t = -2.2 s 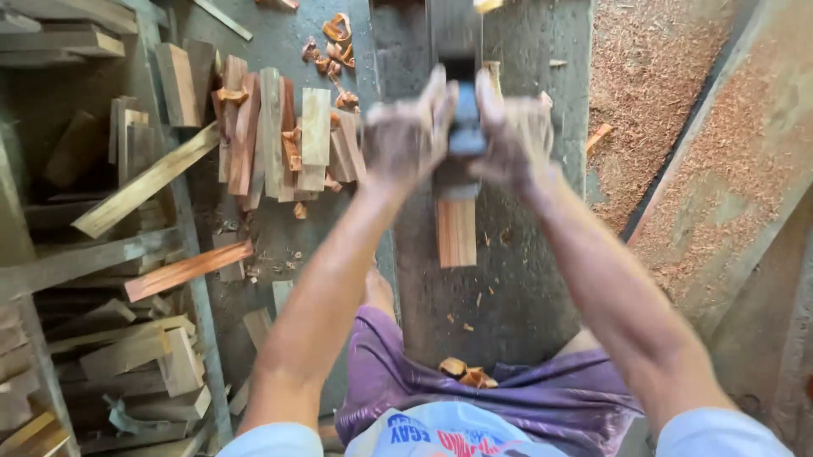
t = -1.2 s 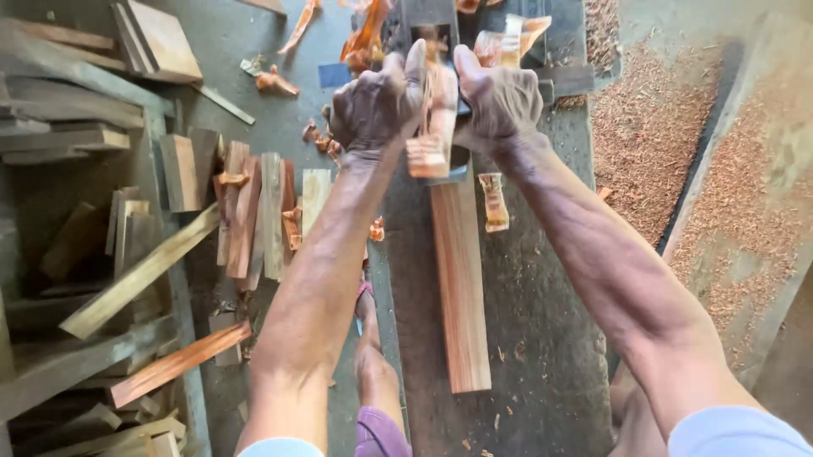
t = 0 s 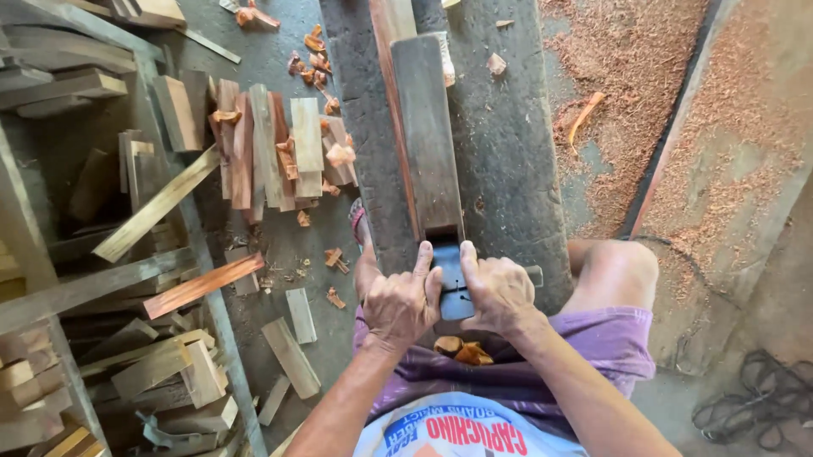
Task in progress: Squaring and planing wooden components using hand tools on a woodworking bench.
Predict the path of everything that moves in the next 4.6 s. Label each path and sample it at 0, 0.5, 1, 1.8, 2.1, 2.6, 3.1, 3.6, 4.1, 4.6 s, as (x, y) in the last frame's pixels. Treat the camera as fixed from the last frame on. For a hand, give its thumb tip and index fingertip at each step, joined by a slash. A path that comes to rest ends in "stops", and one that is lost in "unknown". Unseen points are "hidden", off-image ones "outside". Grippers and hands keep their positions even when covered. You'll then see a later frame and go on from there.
long wooden hand plane: (437, 203) (414, 60) outside (434, 200) (442, 194) (393, 2) (404, 121) (414, 237) (420, 245) (390, 59)
left hand: (437, 270)/(424, 242) (410, 119)/(400, 98) outside (431, 275)/(427, 249) (432, 257)/(429, 238) outside/(355, 1) (388, 45)/(374, 38) (383, 291)/(375, 279) (428, 315)/(409, 284) (386, 117)/(376, 102)
right hand: (454, 319)/(469, 240) (414, 188)/(447, 104) (387, 28)/outside (449, 320)/(467, 242) (458, 307)/(471, 231) (374, 21)/outside unknown

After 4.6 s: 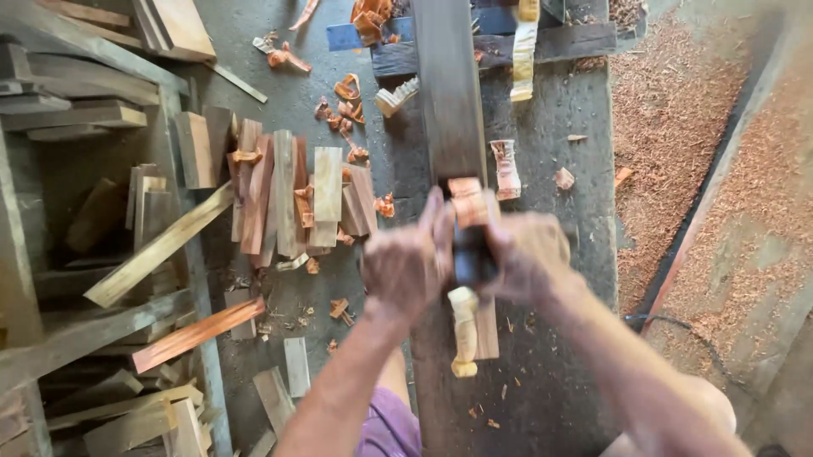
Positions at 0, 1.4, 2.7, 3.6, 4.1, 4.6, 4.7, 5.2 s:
long wooden hand plane: (456, 152) (636, 441) (479, 253) (464, 70) (474, 169) (464, 329) (464, 294) outside
left hand: (450, 216)/(436, 195) (507, 428)/(496, 387) (473, 327)/(459, 301) (473, 51)/(458, 42) (454, 227)/(438, 191) (466, 400)/(456, 372) (464, 366)/(457, 344) (447, 28)/(448, 8)
right hand: (468, 276)/(482, 243) outside (493, 387)/(510, 294) (456, 81)/(488, 71) (465, 238)/(502, 177) (495, 418)/(498, 365) (485, 415)/(495, 337) (464, 94)/(487, 61)

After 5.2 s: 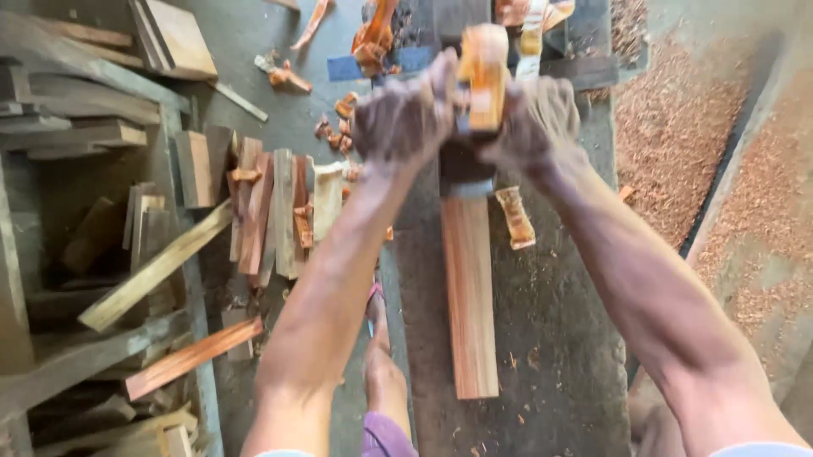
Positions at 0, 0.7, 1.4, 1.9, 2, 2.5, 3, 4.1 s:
long wooden hand plane: (465, 63) (459, 100) (460, 239) (457, 60) (455, 83) (462, 172) (474, 312) (471, 205)
left hand: (440, 92)/(441, 72) (440, 105)/(421, 93) (449, 317)/(441, 292) (431, 68)/(408, 48) (445, 52)/(416, 1) (463, 226)/(446, 184) (464, 389)/(461, 365) (460, 284)/(450, 250)
right hand: (459, 153)/(481, 120) (458, 147)/(488, 119) (477, 374)/(489, 287) (439, 112)/(468, 88) (429, 109)/(460, 78) (466, 263)/(491, 189) (490, 452)/(502, 354) (461, 348)/(498, 248)

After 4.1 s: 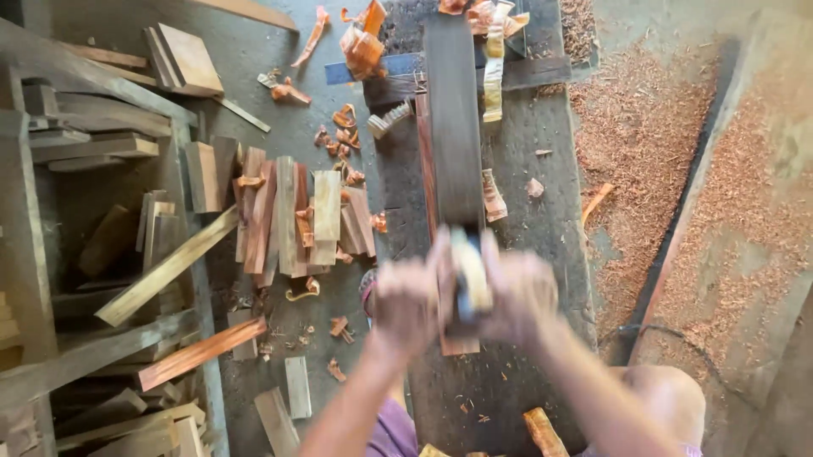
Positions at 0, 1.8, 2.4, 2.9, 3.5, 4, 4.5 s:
long wooden hand plane: (459, 190) (619, 438) (635, 455) (624, 450) (625, 455) (623, 447) (626, 456)
reddish wooden board: (429, 203) (505, 290) (479, 315) (479, 315) (470, 305) (472, 302) (458, 305)
left hand: (450, 263)/(441, 232) (396, 343)/(397, 303) (527, 397)/(538, 364) (365, 364)/(323, 314) (364, 355)/(337, 301) (503, 313)/(480, 274) (529, 284)/(510, 272)
right hand: (455, 327)/(486, 231) outside outside outside outside outside outside

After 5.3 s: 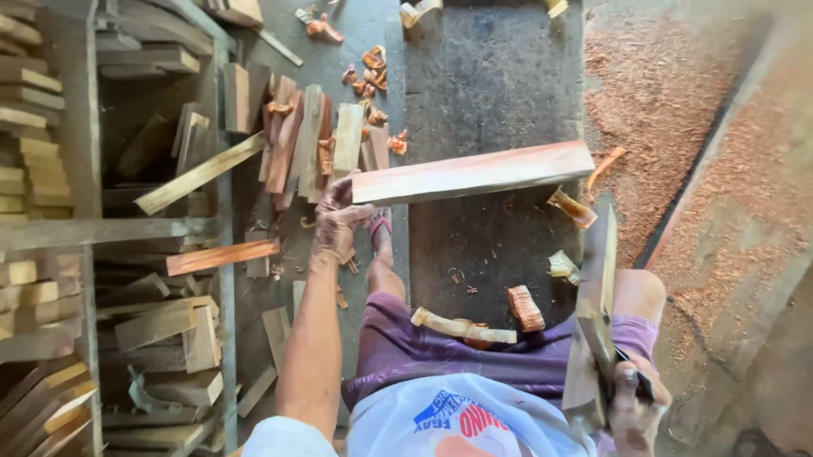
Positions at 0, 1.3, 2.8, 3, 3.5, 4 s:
reddish wooden board: (473, 173) (470, 173) (504, 211) (516, 215) (479, 170) (475, 175)
left hand: (366, 207)/(354, 173) (358, 171)/(357, 165) (373, 219)/(380, 214) (418, 256)/(405, 248) (458, 280)/(446, 267) (475, 286)/(445, 267)

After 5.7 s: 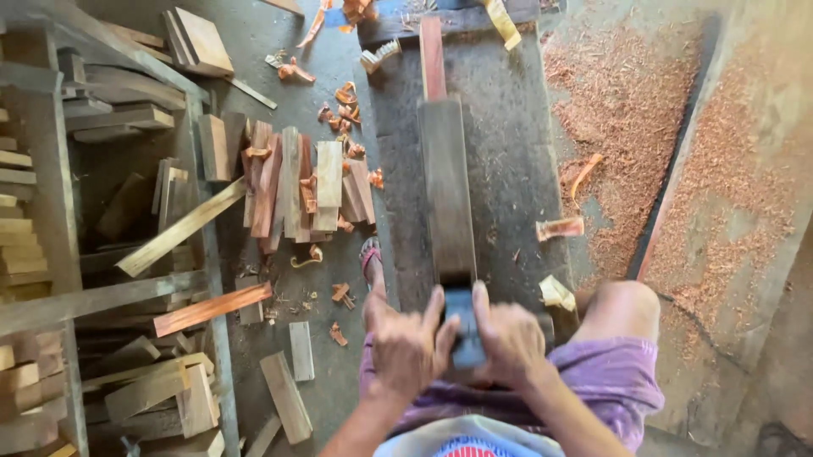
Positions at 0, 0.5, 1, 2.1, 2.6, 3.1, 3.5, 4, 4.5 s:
long wooden hand plane: (452, 248) (435, 27) (424, 2) outside (433, 28) (447, 219) (425, 75) (418, 1) (446, 220)
left hand: (457, 318)/(439, 286) (423, 38)/(417, 39) (417, 16)/(409, 10) (407, 12)/outside (411, 17)/(402, 23) (443, 287)/(436, 264) (413, 119)/(410, 111) (408, 14)/(402, 11) (442, 276)/(435, 255)
right hand: (466, 351)/(482, 277) (426, 103)/(452, 48) (426, 51)/(447, 20) (433, 98)/(452, 27) (427, 57)/(446, 25) (457, 345)/(478, 263) (438, 168)/(451, 104) (420, 44)/(438, 17) (462, 327)/(475, 251)

